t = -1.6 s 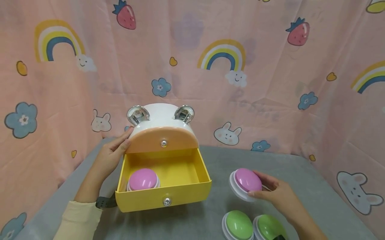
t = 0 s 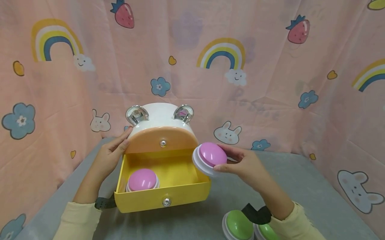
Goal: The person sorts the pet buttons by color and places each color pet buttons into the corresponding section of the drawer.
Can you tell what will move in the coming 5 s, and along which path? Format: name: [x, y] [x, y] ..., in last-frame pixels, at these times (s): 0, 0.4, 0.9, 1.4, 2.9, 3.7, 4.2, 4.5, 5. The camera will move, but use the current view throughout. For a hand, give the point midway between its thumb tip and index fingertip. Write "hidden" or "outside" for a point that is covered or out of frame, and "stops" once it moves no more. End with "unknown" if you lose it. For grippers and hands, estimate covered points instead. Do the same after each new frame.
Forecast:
pink pet button: [210, 159] [198, 158] [183, 161] [179, 166] [173, 174] stops
right hand: [220, 154] [207, 154] [192, 157] [186, 162] [179, 173] [181, 175] [181, 176] [184, 160] [189, 189]

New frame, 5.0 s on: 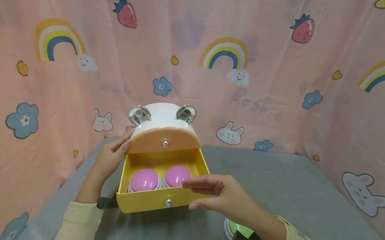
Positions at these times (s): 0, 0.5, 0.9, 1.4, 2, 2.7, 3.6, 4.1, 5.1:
yellow drawer: [165, 182] [165, 182] [165, 182] [165, 182] [165, 182] [165, 181] [164, 175] [165, 172] [164, 165]
right hand: [191, 190] [186, 206] [182, 211] [175, 215] [173, 204] [170, 201] [169, 188] [172, 182] [169, 169]

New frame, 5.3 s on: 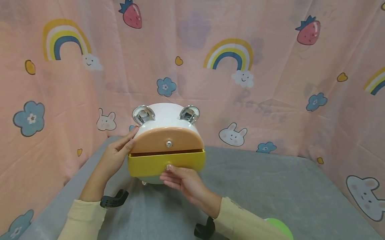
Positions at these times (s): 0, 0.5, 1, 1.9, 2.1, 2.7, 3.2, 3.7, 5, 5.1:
gray-green drawer: [158, 180] [158, 180] [158, 180] [158, 180] [158, 180] [158, 180] [158, 180] [158, 180] [165, 176] [165, 176]
right hand: [172, 167] [171, 164] [171, 164] [171, 163] [171, 163] [172, 164] [173, 177] stops

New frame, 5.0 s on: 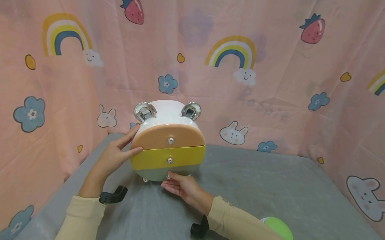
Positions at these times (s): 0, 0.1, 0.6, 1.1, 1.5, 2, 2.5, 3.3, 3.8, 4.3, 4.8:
gray-green drawer: [167, 174] [167, 174] [167, 174] [168, 176] [168, 180] [170, 185] [171, 188] [171, 193] stops
right hand: [172, 174] [172, 174] [172, 174] [173, 178] [174, 186] [175, 197] [177, 204] [177, 215] [194, 231] [245, 213] [251, 213]

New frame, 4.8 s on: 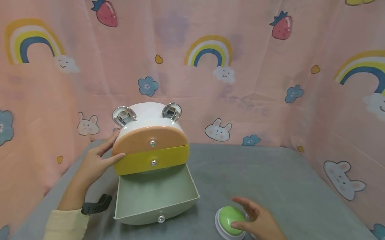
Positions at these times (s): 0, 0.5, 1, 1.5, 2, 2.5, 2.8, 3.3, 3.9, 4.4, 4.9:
green pet button: [230, 222] [230, 222] [230, 223] [231, 224] [218, 193] [172, 184] [160, 186] [150, 192] [148, 199] [149, 199] [152, 201]
right hand: [236, 206] [235, 211] [232, 216] [233, 217] [221, 188] [179, 179] [166, 181] [156, 187] [153, 195] stops

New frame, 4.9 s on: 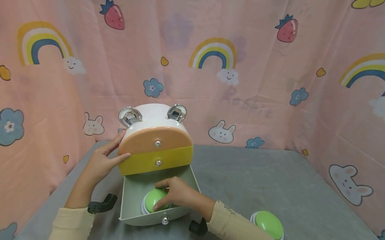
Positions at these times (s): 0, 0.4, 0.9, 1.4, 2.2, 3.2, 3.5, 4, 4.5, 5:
green pet button: [267, 226] [267, 226] [267, 226] [267, 226] [267, 226] [267, 226] [267, 226] [259, 220] [229, 189] [199, 178]
right hand: [160, 196] [162, 193] [176, 195] [201, 201] [246, 207] [271, 216] [271, 218] [262, 213] [234, 184] [204, 174]

